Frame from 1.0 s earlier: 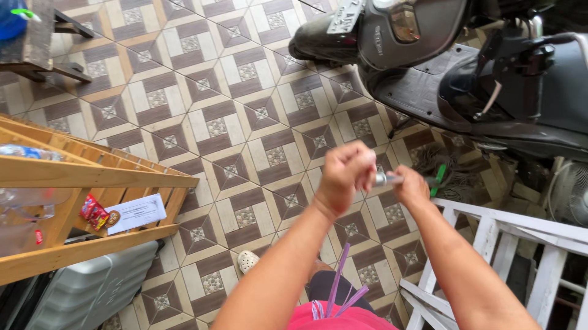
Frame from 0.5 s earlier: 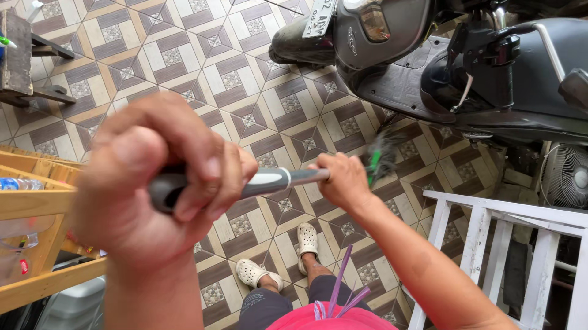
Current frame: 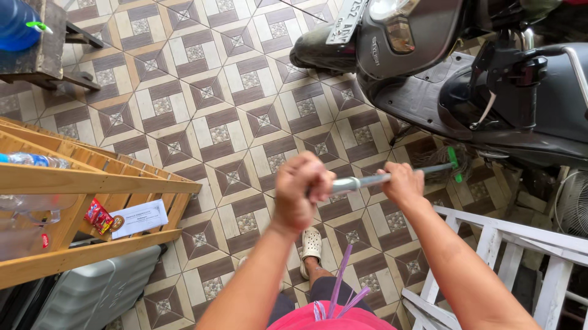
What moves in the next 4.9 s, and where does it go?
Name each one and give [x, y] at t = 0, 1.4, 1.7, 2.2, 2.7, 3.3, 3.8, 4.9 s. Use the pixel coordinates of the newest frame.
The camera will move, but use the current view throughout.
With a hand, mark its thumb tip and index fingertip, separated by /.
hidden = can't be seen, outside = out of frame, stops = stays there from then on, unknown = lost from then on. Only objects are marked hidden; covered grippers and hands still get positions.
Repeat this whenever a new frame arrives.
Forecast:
string mop with grey handle and green clamp: [381, 178] [232, 180] [226, 174] [136, 250] [179, 169] [201, 156] [74, 278] [53, 71]
left hand: [312, 159]/[311, 175] [98, 247]/[136, 247] [133, 235]/[171, 237] outside [118, 222]/[133, 228] [155, 209]/[170, 218] outside outside
right hand: [376, 171]/[384, 175] [246, 179]/[247, 168] [241, 173]/[239, 166] [183, 235]/[177, 225] [206, 167]/[199, 160] [224, 163]/[219, 156] [125, 248]/[130, 227] [198, 130]/[185, 118]

